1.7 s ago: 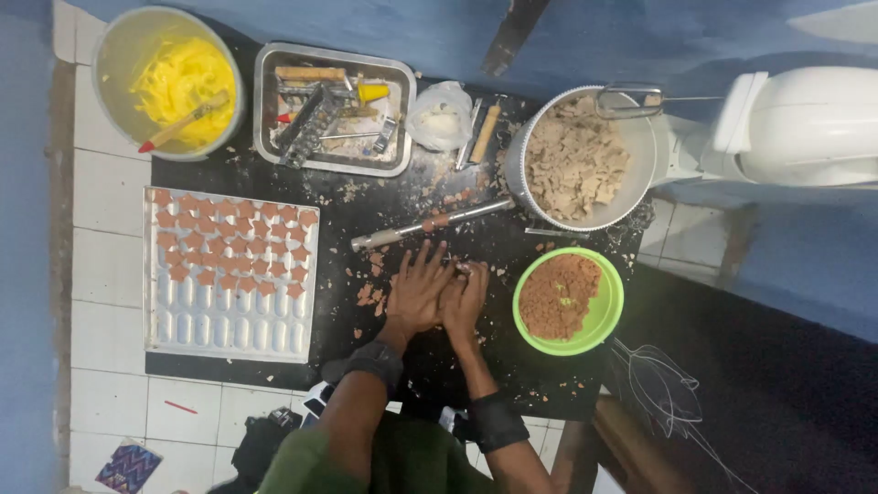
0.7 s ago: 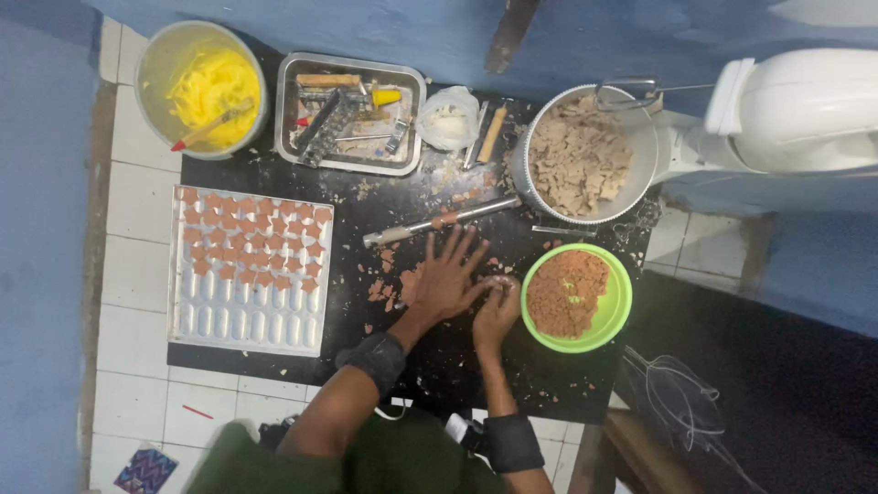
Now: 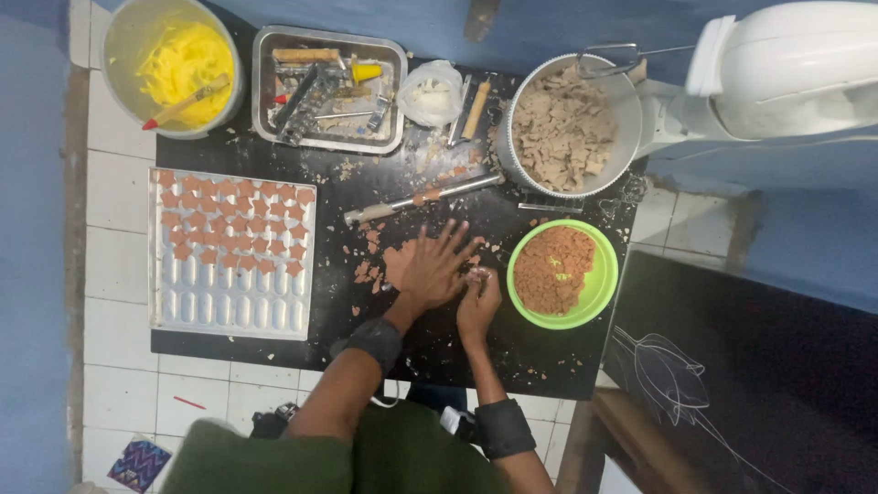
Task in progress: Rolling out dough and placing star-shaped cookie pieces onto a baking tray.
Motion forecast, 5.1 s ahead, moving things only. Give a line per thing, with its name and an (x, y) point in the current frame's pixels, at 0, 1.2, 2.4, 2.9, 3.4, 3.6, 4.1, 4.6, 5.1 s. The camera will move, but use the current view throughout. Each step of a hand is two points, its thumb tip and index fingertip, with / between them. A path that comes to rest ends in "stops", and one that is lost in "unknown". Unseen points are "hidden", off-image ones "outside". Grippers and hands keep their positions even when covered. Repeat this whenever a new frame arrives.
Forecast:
metal rolling pin: (424, 198) (424, 198) (422, 271) (423, 261) (421, 294) (428, 266) (416, 292) (414, 284) (429, 267)
flattened piece of brown dough: (416, 268) (433, 291) (433, 283) (432, 281) (434, 278) (434, 285) (428, 281) (431, 269) (435, 286)
left hand: (467, 266)/(462, 227) (440, 259)/(444, 228) (409, 223)/(396, 204) (415, 216)/(394, 185) (406, 274)/(396, 237) (423, 209)/(402, 170) (405, 272)/(394, 236) (405, 273)/(394, 240) (426, 214)/(409, 173)
right hand: (478, 277)/(472, 274) (489, 266)/(489, 261) (481, 237)/(491, 224) (466, 231)/(487, 201) (457, 280)/(474, 254) (470, 222)/(492, 191) (449, 275)/(469, 250) (455, 273)/(477, 249) (473, 221)/(508, 198)

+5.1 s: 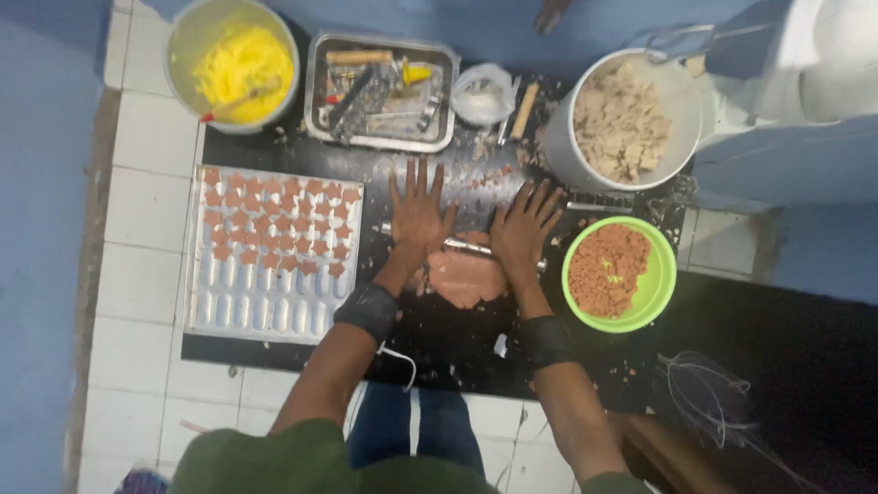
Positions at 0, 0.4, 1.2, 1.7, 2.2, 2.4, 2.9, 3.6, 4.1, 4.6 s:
metal rolling pin: (465, 246) (448, 279) (455, 277) (452, 292) (460, 254) (458, 267) (459, 249) (462, 251) (452, 297) (471, 260)
left hand: (455, 199)/(437, 161) (431, 277)/(425, 244) (441, 257)/(430, 222) (439, 298)/(430, 264) (455, 206)/(434, 170) (438, 256)/(424, 220) (455, 196)/(430, 158) (452, 199)/(427, 163) (434, 298)/(425, 262) (470, 210)/(446, 172)
right hand: (502, 205)/(534, 182) (479, 279)/(498, 254) (483, 259)/(503, 233) (481, 296)/(503, 271) (500, 207)/(521, 182) (492, 251)/(515, 223) (494, 205)/(526, 181) (499, 213)/(529, 187) (481, 307)/(505, 283) (525, 224)/(548, 205)

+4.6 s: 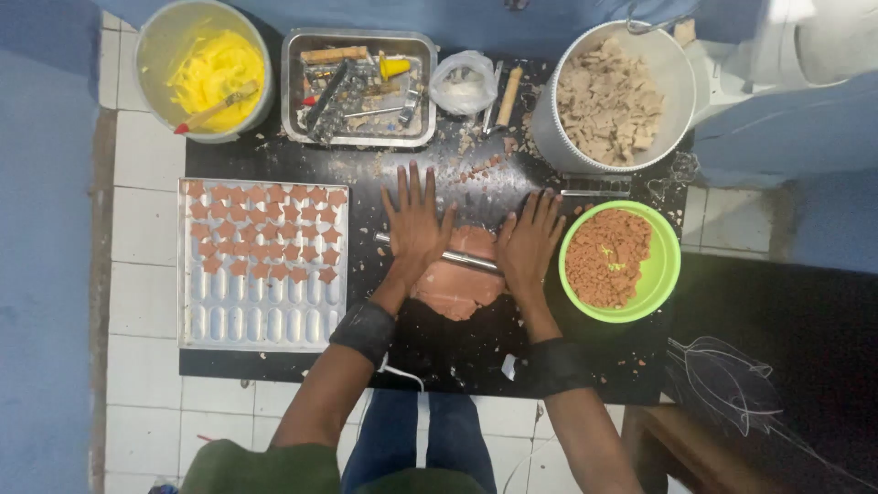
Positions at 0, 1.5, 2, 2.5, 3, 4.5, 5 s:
metal rolling pin: (460, 257) (447, 244) (443, 274) (443, 289) (454, 242) (452, 255) (455, 251)
flattened piece of brown dough: (460, 274) (440, 263) (441, 273) stops
left hand: (454, 205)/(427, 167) (455, 197)/(436, 156) (440, 249)/(434, 209) (420, 298)/(427, 265) (449, 205)/(430, 167) (449, 221)/(430, 182) (455, 212)/(433, 173)
right hand: (512, 215)/(536, 193) (492, 213)/(521, 191) (474, 258)/(499, 236) (466, 300)/(489, 274) (484, 217)/(509, 186) (480, 227)/(499, 198) (475, 215)/(502, 186)

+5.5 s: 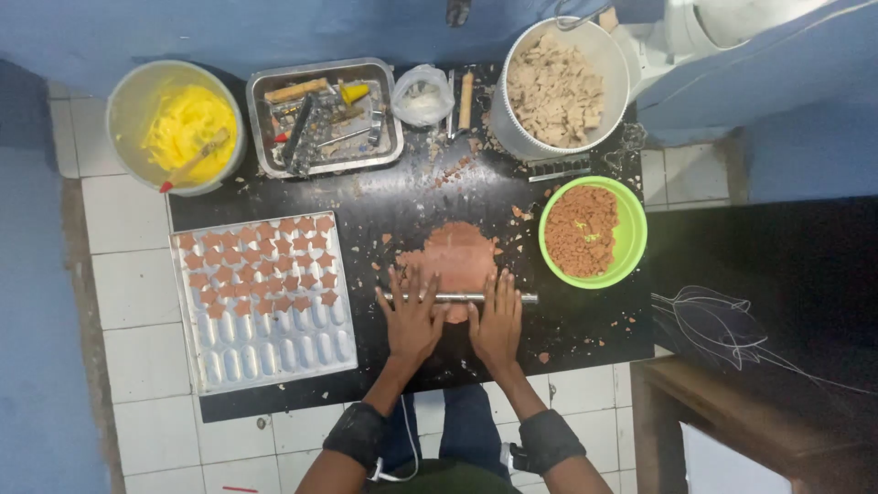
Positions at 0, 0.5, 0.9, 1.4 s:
metal rolling pin: (458, 296) (470, 248) (462, 281) (473, 246)
left hand: (446, 300)/(433, 267) (462, 190)/(449, 161) (444, 262)/(440, 225) (475, 196)/(458, 160)
right hand: (472, 300)/(495, 271) (496, 208)/(515, 185) (475, 287)/(495, 261) (497, 239)/(513, 216)

